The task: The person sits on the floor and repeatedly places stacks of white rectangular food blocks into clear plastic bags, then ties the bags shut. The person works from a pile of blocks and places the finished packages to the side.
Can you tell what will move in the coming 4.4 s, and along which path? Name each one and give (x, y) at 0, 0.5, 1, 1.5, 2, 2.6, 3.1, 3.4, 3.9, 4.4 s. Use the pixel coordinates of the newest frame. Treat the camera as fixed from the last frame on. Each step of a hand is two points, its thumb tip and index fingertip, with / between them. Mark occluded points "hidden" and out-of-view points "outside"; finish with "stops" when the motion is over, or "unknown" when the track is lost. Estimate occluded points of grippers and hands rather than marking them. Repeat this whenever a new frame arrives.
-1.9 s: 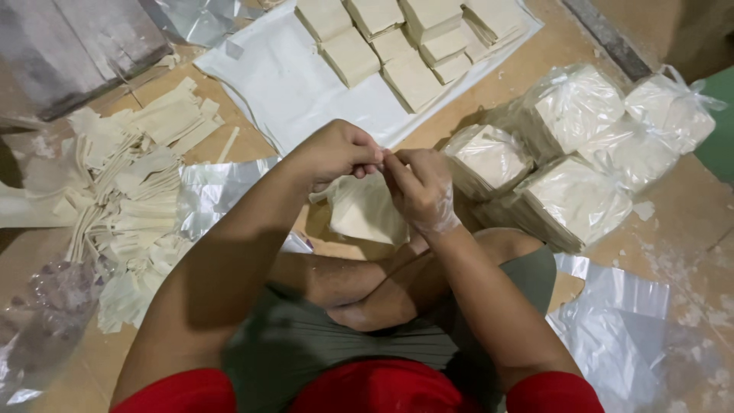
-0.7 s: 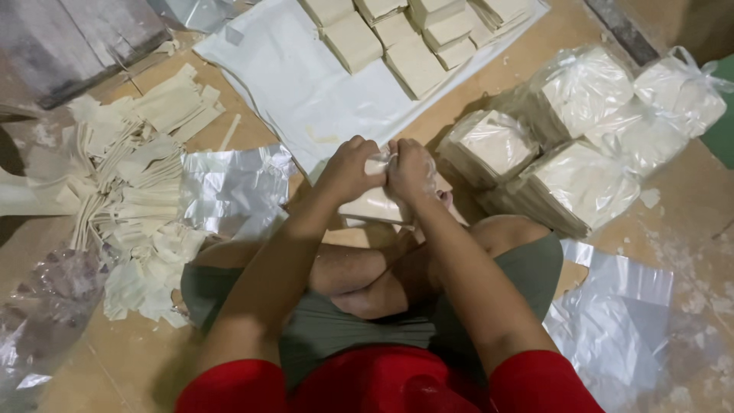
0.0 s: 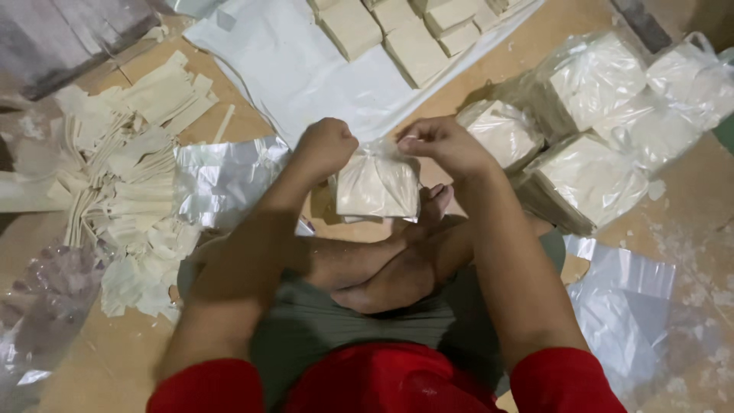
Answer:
bagged stack of dough sheets: (377, 186) (377, 189) (377, 187) (373, 189) (373, 186) (356, 197) (356, 186) (357, 184) (359, 188) (371, 209)
clear plastic bag: hidden hidden hidden hidden hidden (222, 191) (238, 181) (237, 178) (234, 180) (259, 121)
left hand: (351, 142)/(349, 150) (384, 141)/(376, 131) (372, 140)/(370, 142) (371, 149)/(356, 145) (380, 175)/(361, 153) (348, 159)/(338, 145) (250, 203)/(237, 175) (242, 176)/(244, 175) (252, 160)/(248, 160) (222, 94)/(195, 119)
right hand: (396, 152)/(401, 150) (384, 143)/(374, 114) (379, 138)/(379, 131) (396, 139)/(397, 142) (385, 153)/(389, 154) (359, 178)/(367, 148) (362, 165)/(372, 141) (363, 165)/(373, 142) (363, 166)/(374, 143) (372, 160)/(379, 132)

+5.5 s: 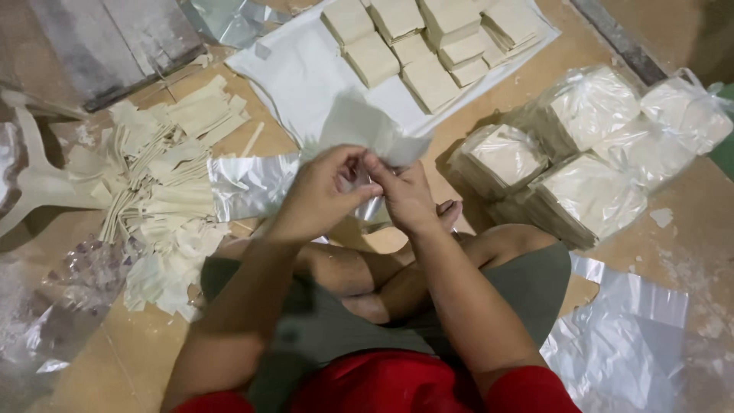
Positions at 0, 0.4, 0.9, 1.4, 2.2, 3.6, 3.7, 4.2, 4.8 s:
clear plastic bag: (365, 143) (393, 167) (392, 157) (400, 167) (390, 162) (468, 160) (472, 153) (471, 135) (477, 154)
stack of dough sheets: (429, 83) (429, 83) (429, 83) (429, 83) (429, 83) (438, 83) (439, 80) (406, 62) (420, 111)
left hand: (379, 190)/(367, 152) (363, 166)/(369, 167) (359, 156)/(348, 148) (411, 189)/(403, 177) (344, 142)/(343, 147) (436, 84)/(416, 100) (441, 79)/(419, 98) (407, 66)/(371, 52) (415, 120)/(369, 80)
right hand: (365, 154)/(359, 148) (365, 180)/(379, 167) (407, 163)/(412, 173) (397, 155)/(401, 184) (439, 182)/(436, 138) (489, 177)/(485, 173) (491, 165)/(492, 177) (490, 143)/(497, 148) (467, 128)/(481, 146)

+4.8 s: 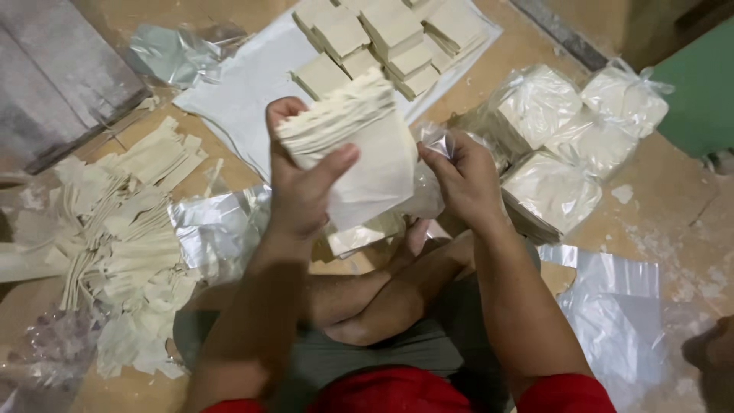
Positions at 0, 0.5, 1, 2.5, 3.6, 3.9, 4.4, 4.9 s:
clear plastic bag: (427, 172) (433, 220) (370, 169) (355, 188) (360, 227) (368, 229) (352, 221) (361, 216)
stack of dough sheets: (353, 149) (410, 186) (366, 160) (358, 189) (362, 230) (369, 231) (355, 223) (363, 218)
left hand: (356, 152)/(305, 117) (402, 222)/(403, 172) (372, 197)/(337, 128) (307, 140)/(331, 138) (359, 190)/(354, 170) (362, 191)/(360, 196) (358, 170)/(364, 175) (363, 256)/(354, 181)
right hand: (417, 143)/(435, 159) (456, 133)/(450, 167) (375, 200)/(384, 220) (389, 190)/(395, 212) (365, 196)/(347, 136) (370, 191)/(371, 169) (364, 176)/(357, 161) (382, 170)/(382, 164)

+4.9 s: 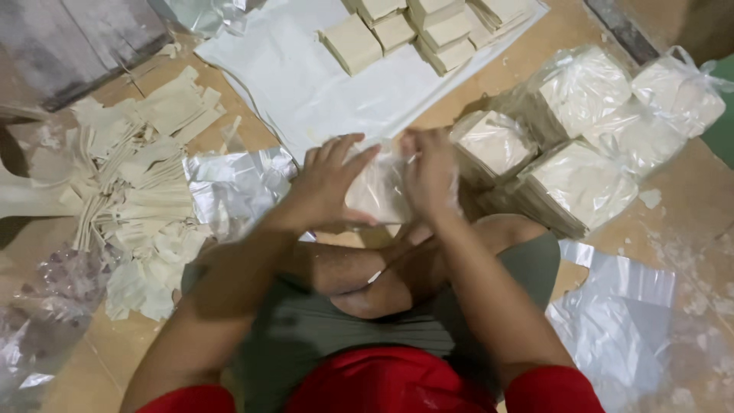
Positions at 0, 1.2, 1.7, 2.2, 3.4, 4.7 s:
clear plastic bag: (381, 186) (377, 180) (376, 184) (373, 182) (382, 180) (361, 184)
stack of dough sheets: (381, 189) (377, 186) (376, 190) (373, 188) (382, 182) (362, 186)
left hand: (379, 227)/(378, 149) (363, 125)/(368, 134) (374, 136)/(372, 120) (367, 132)/(371, 136) (375, 157)/(362, 152) (234, 177)/(237, 178)
right hand: (408, 140)/(409, 135) (393, 148)/(396, 144) (374, 141)/(367, 104) (373, 143)/(369, 130) (388, 135)/(394, 148) (363, 170)/(370, 143)

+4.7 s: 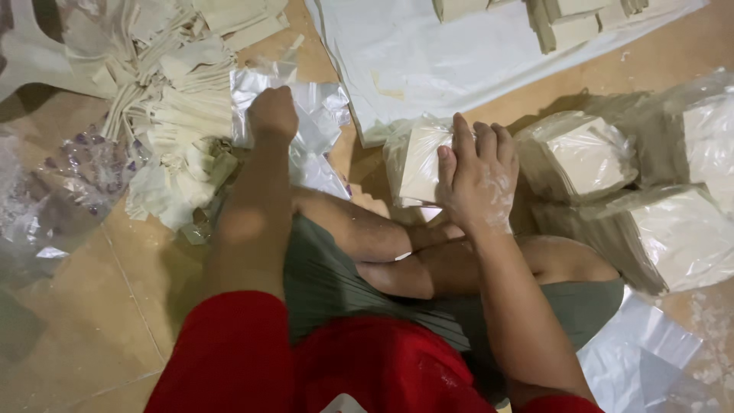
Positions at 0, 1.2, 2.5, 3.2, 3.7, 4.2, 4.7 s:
clear plastic bag: (432, 163) hidden hidden hidden (462, 183) stops
stack of dough sheets: (432, 165) hidden hidden hidden (462, 185) stops
stack of dough sheets: (461, 7) (461, 7) (461, 7) (461, 7) (461, 7) (461, 7) outside
clear plastic bag: (289, 115) (397, 191) (474, 202) (470, 190) (606, 92) (596, 100) (547, 138)
clear plastic bag: hidden hidden hidden hidden (309, 112) (280, 112) (280, 112)
left hand: (283, 104)/(286, 106) (385, 129)/(394, 141) (478, 208)/(473, 204) (426, 130)/(427, 129) (258, 93)/(254, 92) (404, 23)/(388, 16) outside
right hand: (442, 149)/(458, 119) (491, 206)/(478, 168) (476, 139)/(472, 173) (494, 187)/(513, 152) (653, 117)/(648, 120) (619, 125)/(647, 113) (581, 154)/(604, 167)

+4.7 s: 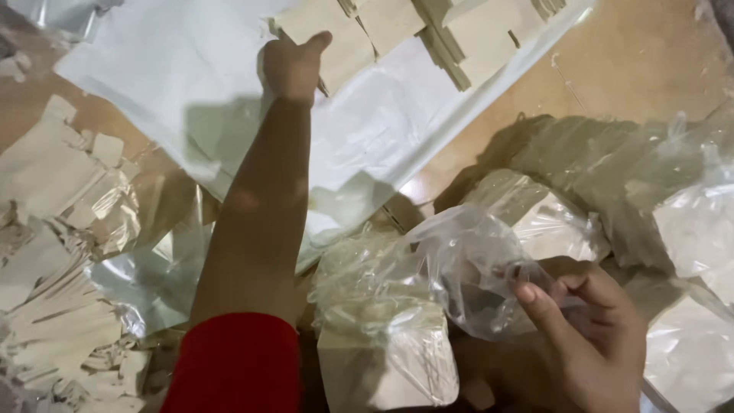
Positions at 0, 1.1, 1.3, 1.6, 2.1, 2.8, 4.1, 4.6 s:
stack of dough sheets: (327, 40) hidden outside outside outside outside outside outside
clear plastic bag: (476, 270) outside outside outside (395, 383) outside outside outside
left hand: (327, 32)/(309, 64) outside outside outside (322, 401)/(239, 354) outside/(433, 320) outside outside
right hand: (522, 286)/(555, 307) outside/(593, 401) outside outside outside outside outside (428, 391)/(434, 399)

